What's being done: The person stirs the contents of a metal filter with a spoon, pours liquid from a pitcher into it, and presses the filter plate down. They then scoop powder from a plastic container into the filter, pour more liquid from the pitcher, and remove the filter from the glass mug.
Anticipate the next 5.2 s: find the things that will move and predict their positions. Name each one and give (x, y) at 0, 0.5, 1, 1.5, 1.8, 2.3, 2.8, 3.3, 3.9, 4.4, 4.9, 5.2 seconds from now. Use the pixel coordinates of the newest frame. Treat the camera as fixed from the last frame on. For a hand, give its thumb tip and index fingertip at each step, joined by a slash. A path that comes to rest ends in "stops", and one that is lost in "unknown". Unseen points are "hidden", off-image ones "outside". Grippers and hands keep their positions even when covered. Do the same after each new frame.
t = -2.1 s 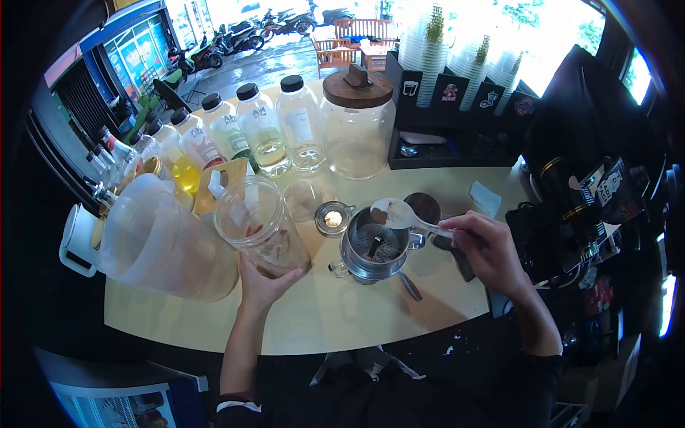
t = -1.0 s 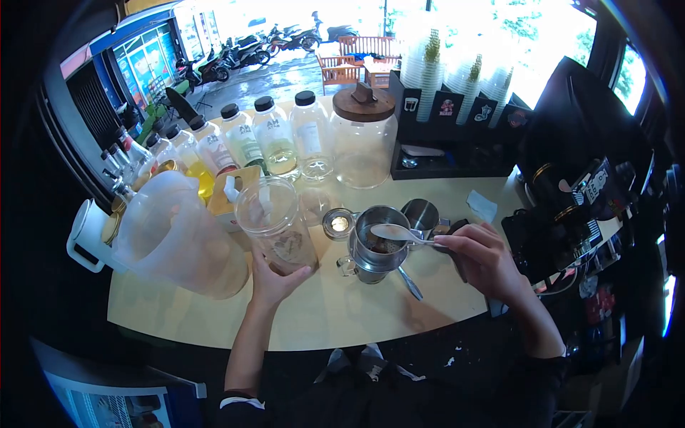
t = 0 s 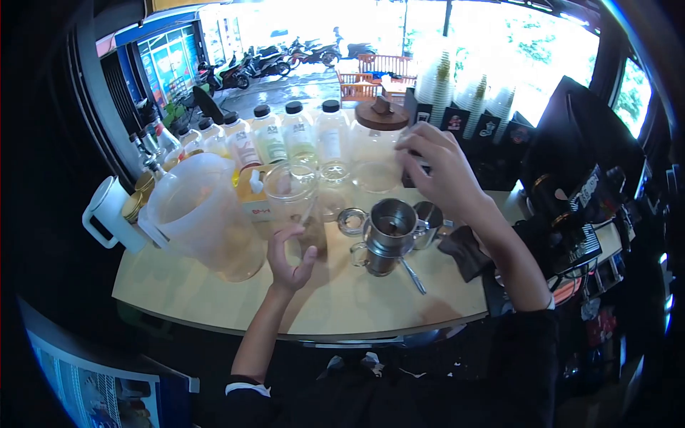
small steel pitcher: (426, 223) (422, 225) (441, 209) (441, 188) (433, 187) (427, 187) (425, 189) (430, 188) (433, 181) stops
left hand: (315, 246)/(294, 223) (383, 250)/(360, 208) (386, 251)/(364, 214) stops
right hand: (405, 155)/(399, 145) (443, 225)/(441, 230) (461, 193)/(464, 202) (456, 165)/(465, 169) (443, 165)/(455, 166) (435, 163)/(434, 158) (434, 167)/(436, 163) (438, 167)/(443, 163) (438, 158)/(449, 156) stops

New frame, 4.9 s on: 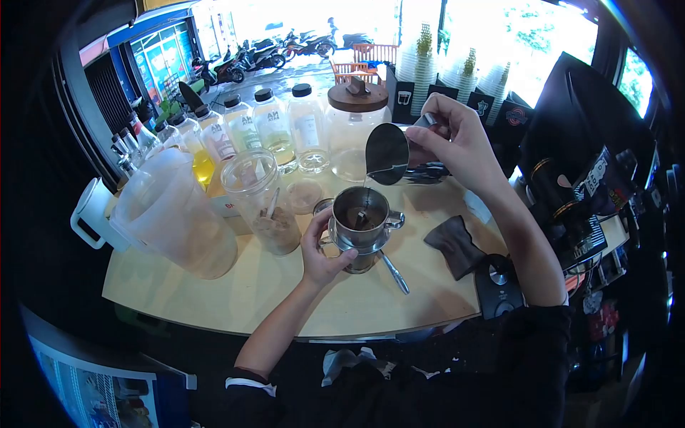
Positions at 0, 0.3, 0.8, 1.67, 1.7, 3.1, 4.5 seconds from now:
small steel pitcher: (401, 155) (398, 159) (388, 159) (390, 162) (390, 162) (402, 207) (393, 211)
metal spoon: (394, 272) (394, 272) (394, 272) (394, 272) (394, 272) (394, 272) (433, 204)
left hand: (357, 249)/(335, 206) (356, 249)/(335, 207) (354, 249)/(335, 207) (351, 248)/(335, 207) (351, 248)/(334, 207) (325, 242)/(319, 200) (373, 235)/(357, 182)
right hand: (410, 128)/(421, 126) (407, 131)/(422, 130) (394, 132)/(415, 132) (399, 136)/(419, 134) (398, 137)/(419, 135) (422, 192)/(430, 198) (473, 230)/(462, 211)

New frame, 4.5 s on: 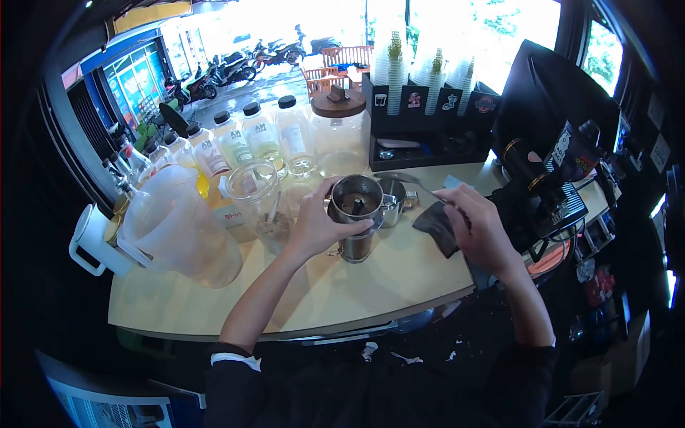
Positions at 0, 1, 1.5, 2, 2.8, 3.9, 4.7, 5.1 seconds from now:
metal spoon: (417, 185) (365, 200) (363, 194) (359, 196) (365, 198) (370, 182) (382, 186) (382, 196)
left hand: (369, 221)/(350, 178) (362, 225)/(346, 167) (353, 222)/(349, 164) (356, 225)/(351, 165) (352, 228)/(357, 168) (357, 223)/(352, 168) (361, 222)/(354, 168) (363, 224)/(353, 167)
right hand: (453, 204)/(442, 190) (399, 220)/(382, 195) (406, 212)/(371, 186) (401, 210)/(376, 190) (401, 195)/(384, 195) (408, 203)/(385, 182) (423, 207)/(398, 183) (387, 205)/(389, 198)

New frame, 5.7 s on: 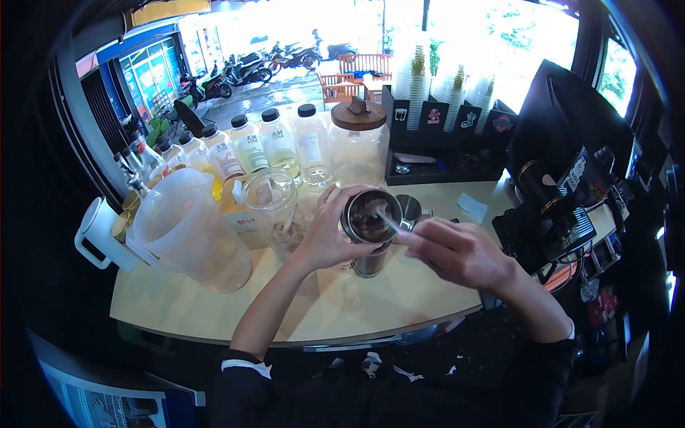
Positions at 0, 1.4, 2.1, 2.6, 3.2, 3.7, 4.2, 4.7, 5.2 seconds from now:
small steel pitcher: (409, 212) (409, 212) (409, 212) (409, 212) (409, 212) (409, 212) (409, 212) (402, 221) (434, 188)
metal spoon: (394, 225) (402, 228) (417, 203) (419, 194) (423, 201) (417, 202) (363, 190) (333, 198) (333, 187)
left hand: (380, 246)/(371, 186) (373, 244)/(378, 183) (373, 247)/(388, 187) (376, 248)/(385, 188) (384, 243)/(357, 190) (383, 232)/(359, 179) (368, 196)/(373, 183) (342, 196)/(333, 192) (340, 185)/(331, 181)
right hand: (420, 253)/(406, 233) (423, 234)/(417, 227) (422, 188)/(412, 201) (421, 181)/(412, 192) (430, 203)/(424, 197) (419, 204)/(414, 200) (420, 191)/(415, 174) (419, 218)/(420, 226) (456, 168)/(458, 181)

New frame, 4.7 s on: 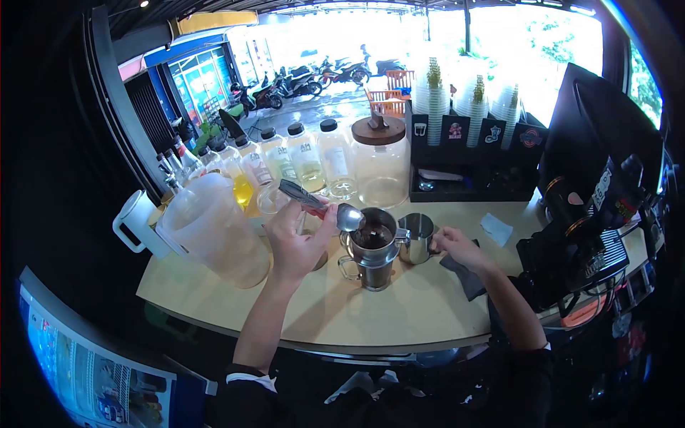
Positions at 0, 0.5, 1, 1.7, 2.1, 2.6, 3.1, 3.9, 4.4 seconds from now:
small steel pitcher: (415, 238) (437, 203) (403, 192) (384, 188) (390, 186) (385, 186) (375, 189) (385, 186) (376, 188)
left hand: (332, 205)/(323, 201) (330, 195)/(321, 190) (337, 198)/(328, 194) (338, 201)/(329, 197) (341, 200)/(332, 195) (326, 199)/(316, 194) (318, 203)/(309, 198) stops
right hand: (433, 236)/(434, 244) (462, 183)/(464, 197) (419, 165)/(434, 172) (390, 167)/(415, 165) (400, 164)/(413, 162) (397, 163)/(412, 163) (382, 170)/(406, 167) (398, 164)/(418, 164) (385, 170)/(406, 168)

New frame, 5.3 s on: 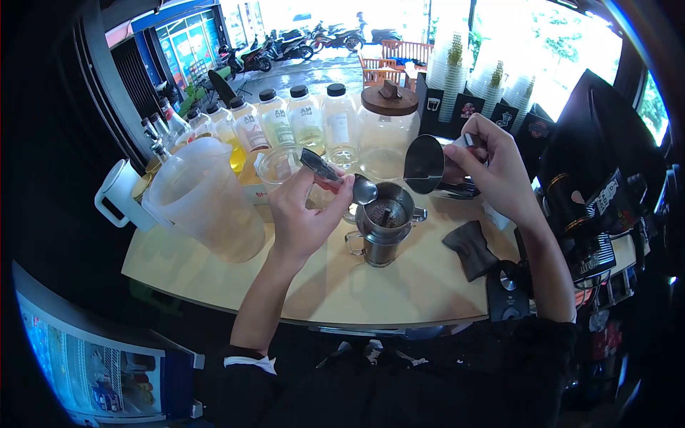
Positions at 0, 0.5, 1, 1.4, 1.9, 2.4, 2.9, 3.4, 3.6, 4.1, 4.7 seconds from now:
small steel pitcher: (437, 167) (444, 194) (431, 210) (430, 217) stops
metal spoon: (338, 178) (346, 182) (350, 188) (405, 193) (441, 174) (416, 203) (407, 207) (398, 208) (399, 208) (412, 195) (405, 198)
left hand: (348, 177)/(338, 170) (358, 182)/(348, 173) (365, 185)/(359, 178) (401, 194)/(406, 182) (381, 218)/(364, 169) (398, 235)/(381, 181) (400, 241)/(384, 184) (398, 241)/(388, 183) (398, 242)/(389, 183) (402, 242)/(393, 182) (400, 239)/(395, 180)
right hand: (448, 145)/(468, 148) (460, 173)/(468, 182) (450, 200)/(455, 207) (453, 196)/(458, 159) (461, 159)/(452, 163) (413, 200)/(427, 195) (416, 192)/(417, 192) (403, 189)/(406, 190) (404, 196)/(407, 195) (417, 178)/(420, 183) (408, 186)/(407, 181)

